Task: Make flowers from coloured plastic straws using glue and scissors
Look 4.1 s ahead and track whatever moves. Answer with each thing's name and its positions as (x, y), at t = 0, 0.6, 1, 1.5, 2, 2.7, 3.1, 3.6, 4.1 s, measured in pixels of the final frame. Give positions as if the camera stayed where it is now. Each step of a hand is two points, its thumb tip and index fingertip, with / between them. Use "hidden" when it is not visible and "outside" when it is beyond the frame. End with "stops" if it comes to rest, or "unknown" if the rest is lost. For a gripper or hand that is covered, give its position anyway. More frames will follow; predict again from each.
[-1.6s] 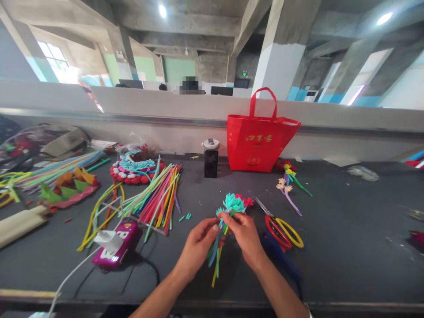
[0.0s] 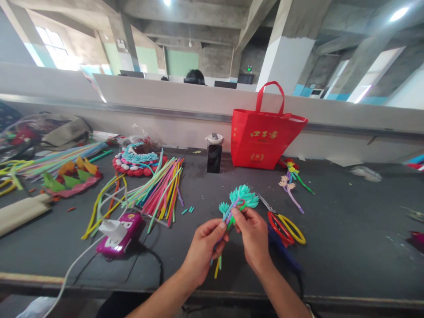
bunch of turquoise straw flowers: (231, 213) (227, 211) (225, 212) (234, 216) (232, 219) (235, 221) (235, 220) (236, 217) (232, 218)
left hand: (228, 223)/(229, 233) (225, 219)/(225, 228) (224, 219)/(225, 226) (226, 223)/(228, 239) (233, 231)/(236, 242) (235, 236)/(237, 242) (235, 237)/(237, 242) (240, 241)/(243, 244) (230, 229)/(237, 239)
right hand: (234, 209)/(233, 215) (226, 215)/(226, 226) (225, 216)/(222, 222) (227, 214)/(223, 214) (230, 212)/(222, 211) (232, 211)/(224, 209) (232, 210)/(226, 210) (233, 209)/(227, 210) (229, 211)/(220, 211)

